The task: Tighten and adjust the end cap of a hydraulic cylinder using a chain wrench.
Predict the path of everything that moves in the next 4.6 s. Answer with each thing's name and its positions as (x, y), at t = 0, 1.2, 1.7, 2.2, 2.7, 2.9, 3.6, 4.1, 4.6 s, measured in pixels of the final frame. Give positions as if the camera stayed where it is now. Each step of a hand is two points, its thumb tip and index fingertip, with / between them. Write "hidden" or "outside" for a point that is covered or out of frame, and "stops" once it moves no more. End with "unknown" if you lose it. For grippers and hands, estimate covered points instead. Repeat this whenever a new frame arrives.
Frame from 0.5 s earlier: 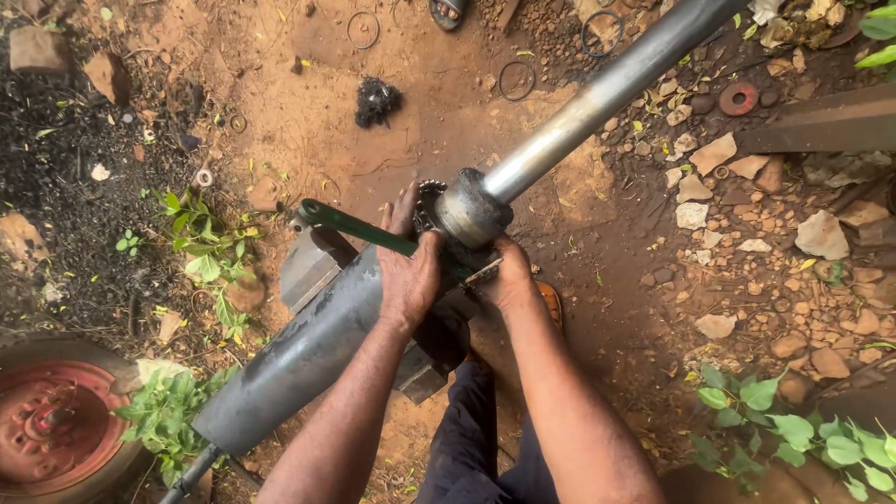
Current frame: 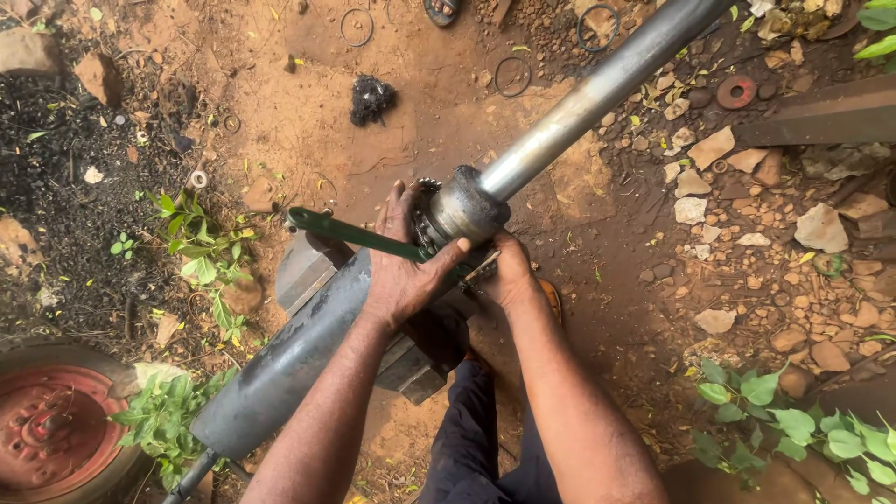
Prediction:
green-handled chain wrench: (395, 248) (398, 244) (401, 237) (400, 240) (402, 234) (401, 232) (409, 226) (412, 237) (424, 252)
left hand: (469, 248)/(413, 185) (432, 177)/(432, 188) (432, 170)/(443, 172) (432, 174)/(434, 169) (422, 166)/(426, 163) (423, 164)/(417, 161) (406, 180)/(395, 160) (357, 208)/(369, 200) (375, 243)/(398, 232)
right hand: (487, 222)/(465, 222) (492, 216)/(470, 215) (496, 217)/(473, 214) (496, 209)/(472, 205) (500, 210)/(476, 203) (498, 219)/(490, 214) (496, 218)/(486, 213) (498, 211)/(486, 209) (497, 204)/(480, 203)

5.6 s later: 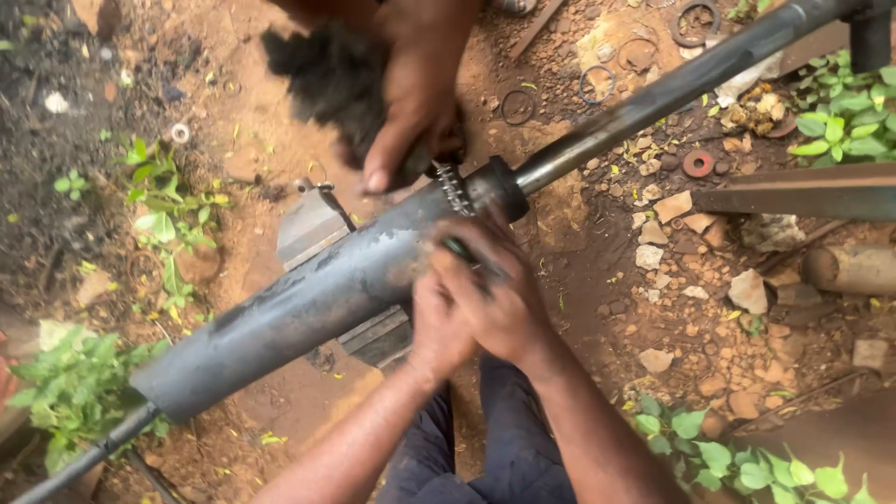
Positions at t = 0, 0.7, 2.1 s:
green-handled chain wrench: (459, 249) (459, 267) (499, 289)
left hand: (484, 278)/(485, 280) (478, 331)/(487, 274) (464, 260)/(466, 253)
right hand: (442, 261)/(436, 242) (516, 314)/(534, 321) (529, 344)/(537, 327)

